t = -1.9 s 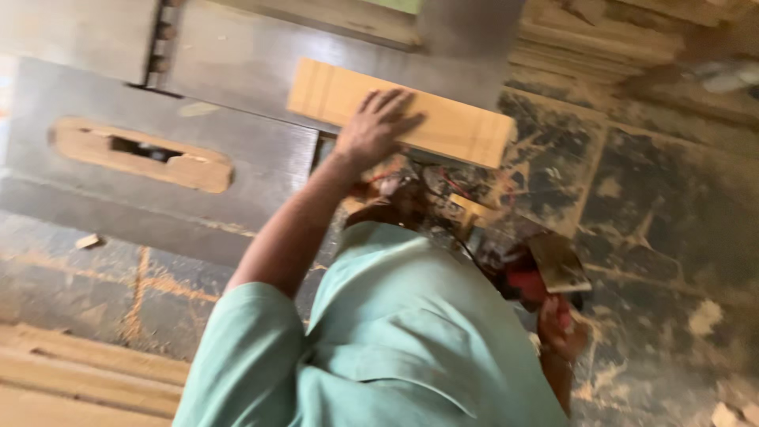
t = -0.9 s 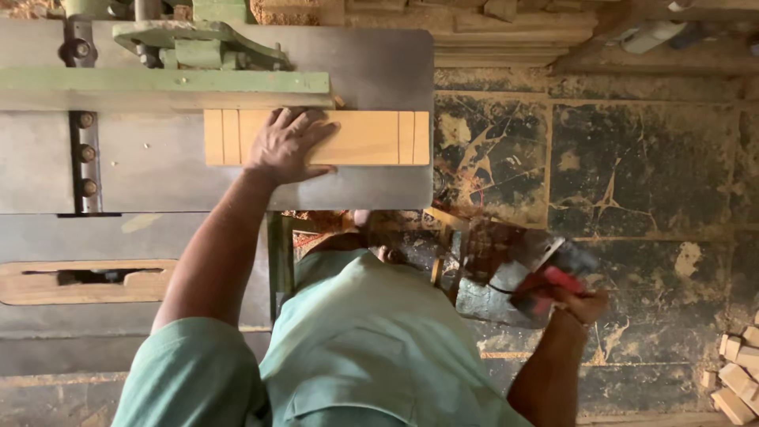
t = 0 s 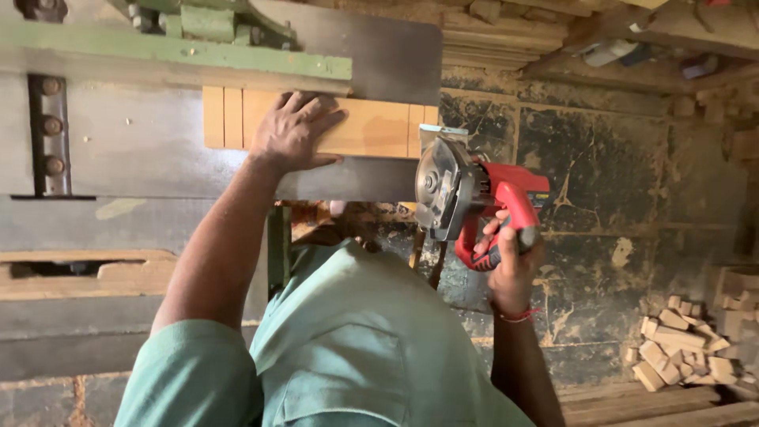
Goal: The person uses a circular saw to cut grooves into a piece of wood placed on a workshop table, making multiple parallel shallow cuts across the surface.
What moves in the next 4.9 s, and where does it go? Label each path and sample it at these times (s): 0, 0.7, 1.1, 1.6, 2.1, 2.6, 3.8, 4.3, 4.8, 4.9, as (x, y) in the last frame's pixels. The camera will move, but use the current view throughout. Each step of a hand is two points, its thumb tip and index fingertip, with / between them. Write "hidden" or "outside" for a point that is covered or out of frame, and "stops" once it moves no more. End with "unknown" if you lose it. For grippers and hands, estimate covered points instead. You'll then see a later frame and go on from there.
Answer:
light wooden board: (320, 123) (315, 125) (313, 125) (312, 126) (309, 129) (315, 124) (318, 123) (350, 76) (314, 133) (313, 133)
red circular saw: (477, 196) (471, 183) (469, 169) (466, 141) (484, 87) (482, 201) (574, 204) (588, 273) (551, 245) (536, 234)
left hand: (338, 163)/(341, 112) (337, 163)/(340, 111) (336, 166)/(339, 115) (334, 167)/(336, 114) (330, 167)/(332, 115) (335, 166)/(337, 116) (385, 167)/(415, 105) (337, 35)/outside (271, 155)/(209, 138) (291, 163)/(234, 132)
right hand: (507, 229)/(502, 217) (480, 207)/(480, 211) (481, 193)/(482, 195) (483, 165)/(485, 168) (503, 103)/(508, 92) (498, 236)/(502, 226) (603, 216)/(604, 208) (627, 297)/(631, 285) (590, 262)/(593, 251) (571, 257)/(574, 242)

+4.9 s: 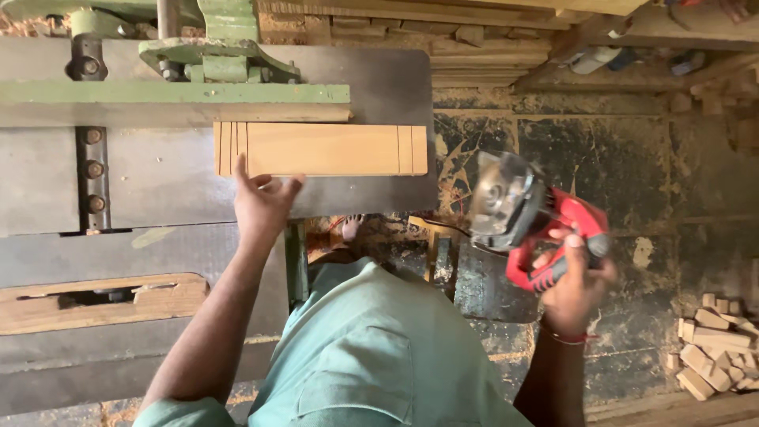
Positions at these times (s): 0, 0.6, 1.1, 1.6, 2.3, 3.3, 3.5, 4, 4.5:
light wooden board: (320, 149) (321, 148) (321, 148) (319, 148) (317, 150) (318, 156) (328, 175) (326, 174) (325, 151)
red circular saw: (537, 219) (466, 203) (461, 172) (458, 85) (474, 195) (512, 137) (547, 166) (540, 215) (465, 199)
left hand: (302, 178)/(250, 155) (353, 180)/(343, 138) (352, 178)/(343, 137) (347, 180)/(342, 139) (346, 176)/(339, 137) (351, 204)/(344, 139) (343, 222)/(355, 159) (331, 179)/(334, 148) (345, 182)/(340, 135)
right hand: (574, 237)/(575, 223) (478, 233)/(480, 227) (474, 201)/(478, 196) (470, 95)/(472, 95) (485, 225)/(486, 218) (543, 150)/(548, 133) (579, 183)/(584, 167) (573, 231)/(576, 213) (493, 218)/(494, 199)

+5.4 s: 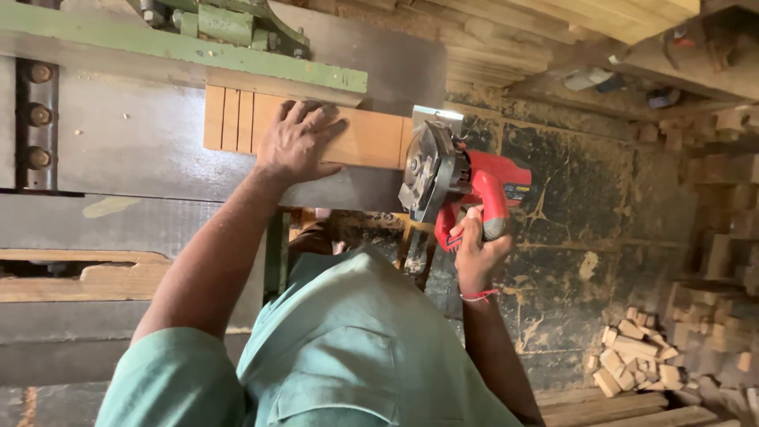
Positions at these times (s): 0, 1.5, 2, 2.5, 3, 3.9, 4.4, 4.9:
light wooden board: (320, 130) (318, 132) (319, 138) (321, 129) (322, 131) (336, 125) (352, 120) (313, 130)
red circular saw: (460, 180) (470, 180) (490, 90) (483, 216) (485, 168) (533, 332) (523, 330) (525, 274)
left hand: (342, 171)/(345, 120) (339, 171)/(341, 120) (336, 172)/(338, 124) (339, 171)/(341, 122) (337, 170)/(340, 120) (412, 177)/(458, 116) (296, 96)/(210, 44) (219, 130)/(187, 125)
right hand: (473, 212)/(475, 209) (482, 212)/(487, 206) (502, 108)/(509, 98) (495, 255)/(494, 251) (498, 198)/(504, 191) (580, 308)/(557, 311) (581, 329)/(559, 327) (596, 268)/(568, 270)

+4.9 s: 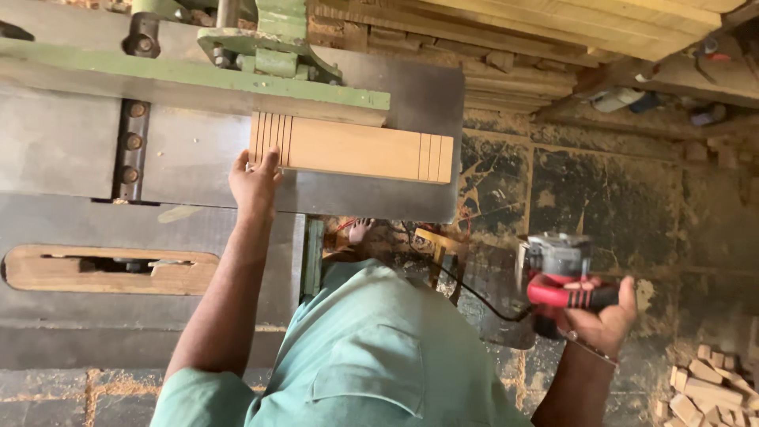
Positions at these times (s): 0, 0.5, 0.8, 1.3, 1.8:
red circular saw: (560, 285) (497, 206) (477, 206) (475, 195) (486, 95)
left hand: (274, 150)/(249, 149) (364, 187)/(355, 135) stops
right hand: (635, 277)/(605, 280) (532, 226)/(533, 213) (492, 236)/(492, 228) (487, 224)/(488, 226) (500, 113)/(501, 110)

